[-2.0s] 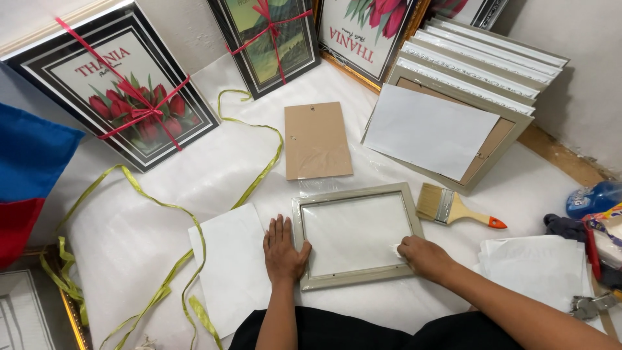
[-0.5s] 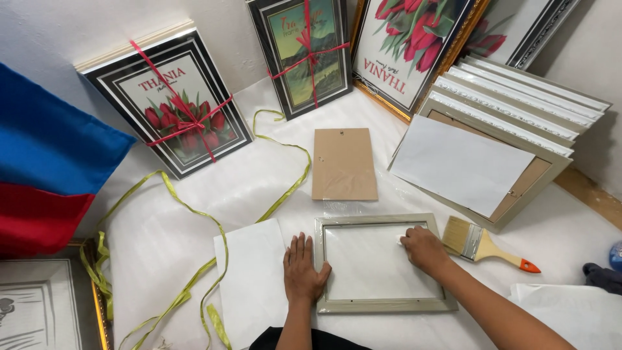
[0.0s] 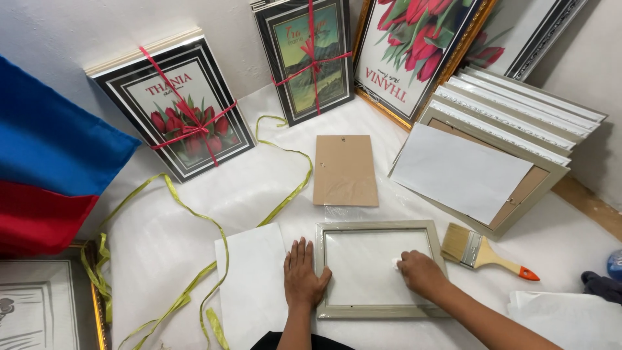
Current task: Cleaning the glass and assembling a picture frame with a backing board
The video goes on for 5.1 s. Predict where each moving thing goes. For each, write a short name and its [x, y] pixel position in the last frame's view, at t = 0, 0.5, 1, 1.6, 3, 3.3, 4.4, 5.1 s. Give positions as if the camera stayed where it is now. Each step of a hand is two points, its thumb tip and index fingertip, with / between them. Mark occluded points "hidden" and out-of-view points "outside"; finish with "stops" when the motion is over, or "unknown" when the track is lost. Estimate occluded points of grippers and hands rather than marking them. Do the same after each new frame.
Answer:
small white cleaning tissue: [398, 263] [394, 274] [390, 236] [389, 288] [377, 271] [371, 239] [363, 244] [357, 294]
right hand: [400, 265]/[405, 272] [402, 277]/[405, 284] [399, 240]/[397, 245] [394, 291]/[402, 298] [384, 273]/[391, 280] [378, 243]/[383, 248] [371, 247]/[374, 252] [364, 300]/[367, 303]

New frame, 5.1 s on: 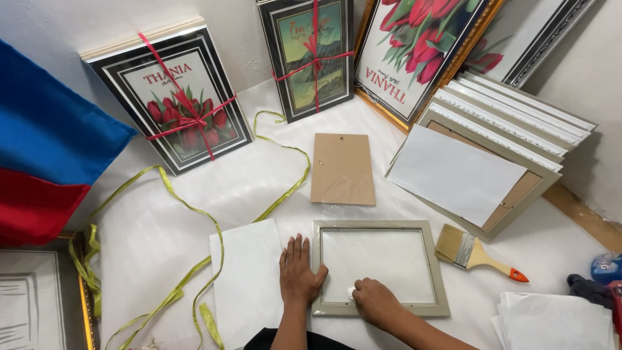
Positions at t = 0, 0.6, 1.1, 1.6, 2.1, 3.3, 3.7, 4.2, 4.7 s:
small white cleaning tissue: [352, 292] [347, 235] [341, 287] [337, 251] [334, 262] [344, 242] [417, 243] hidden hidden
right hand: [359, 298]/[362, 301] [356, 240]/[355, 242] [347, 290]/[351, 297] [344, 254]/[347, 259] [339, 266]/[342, 272] [349, 247]/[351, 246] [421, 250]/[421, 250] [402, 290]/[402, 296] [353, 283]/[350, 286]

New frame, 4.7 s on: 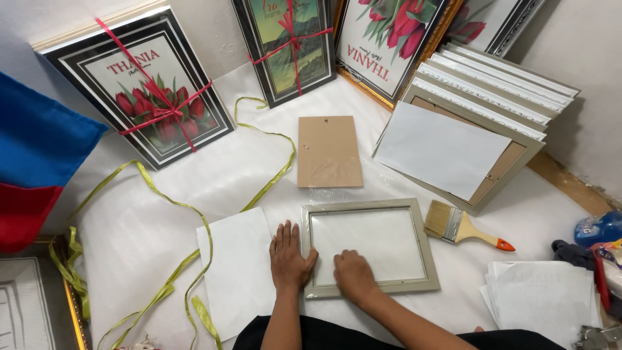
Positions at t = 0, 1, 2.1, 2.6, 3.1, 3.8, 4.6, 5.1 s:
small white cleaning tissue: hidden [395, 229] [399, 226] [400, 228] [404, 255] [400, 235] [395, 214] [410, 262]
right hand: [344, 265]/[341, 268] [382, 259]/[394, 231] [381, 251]/[401, 225] [382, 257]/[402, 229] [388, 286]/[406, 254] [387, 245]/[400, 220] [383, 240]/[396, 215] [389, 295]/[406, 268]

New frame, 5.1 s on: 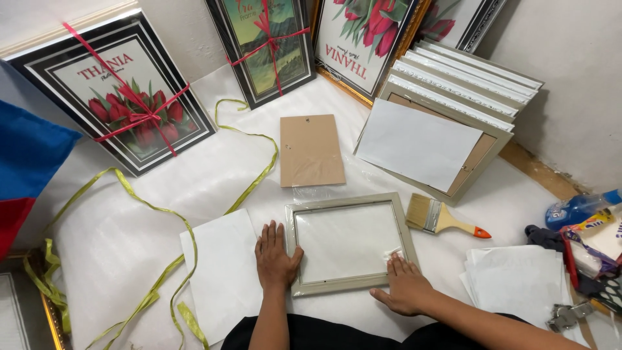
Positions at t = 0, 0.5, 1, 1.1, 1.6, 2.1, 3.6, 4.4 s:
small white cleaning tissue: [393, 256] [385, 205] [392, 248] [394, 257] [379, 214] [375, 232] [364, 258] [353, 206]
right hand: [374, 289]/[390, 262] [359, 229]/[381, 210] [371, 279]/[388, 253] [374, 286]/[391, 263] [360, 244]/[377, 219] [357, 278]/[370, 236] [350, 313]/[361, 265] [332, 243]/[350, 211]

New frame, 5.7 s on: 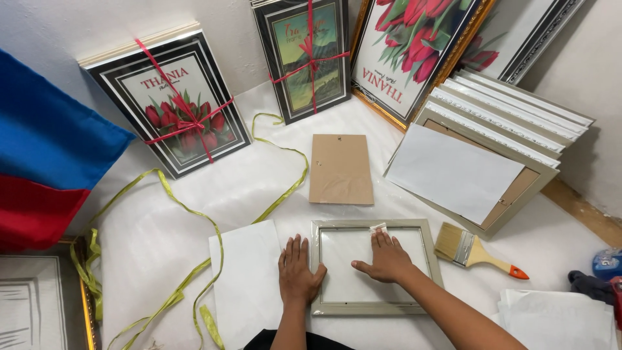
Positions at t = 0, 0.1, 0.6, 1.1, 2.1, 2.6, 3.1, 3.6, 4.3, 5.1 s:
small white cleaning tissue: [378, 229] [378, 231] [382, 281] [375, 236] [369, 279] [362, 230] [361, 265] [356, 255] [355, 246] [349, 258]
right hand: [355, 263]/[375, 234] [356, 269]/[376, 237] [357, 327]/[378, 288] [350, 267]/[372, 240] [341, 319]/[366, 286] [336, 260]/[360, 235] [331, 302]/[358, 272] [333, 288]/[354, 260] [328, 291]/[351, 257] [355, 271]/[355, 268]

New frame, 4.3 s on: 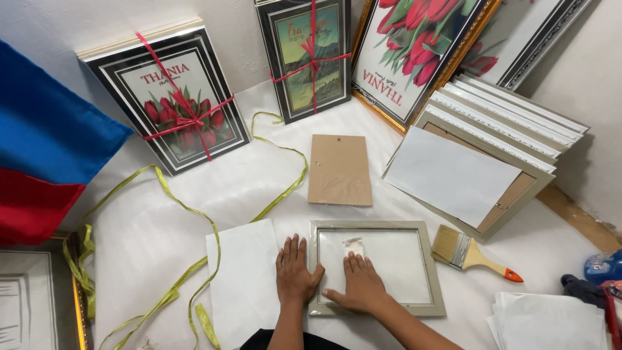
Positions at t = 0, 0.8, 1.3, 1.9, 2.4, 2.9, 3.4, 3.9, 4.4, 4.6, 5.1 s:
small white cleaning tissue: [353, 247] [348, 259] [349, 258] [343, 285] [340, 230] [338, 282] [334, 251] [328, 256] [323, 292] [324, 263] [323, 242]
right hand: [326, 292]/[349, 258] [353, 272]/[353, 268] [353, 257]/[353, 253] [351, 288]/[350, 287] [347, 233]/[345, 230] [342, 281]/[344, 284] [341, 252]/[341, 253] [335, 256]/[336, 257] [327, 291]/[330, 293] [328, 262]/[331, 263] [326, 247]/[327, 242]

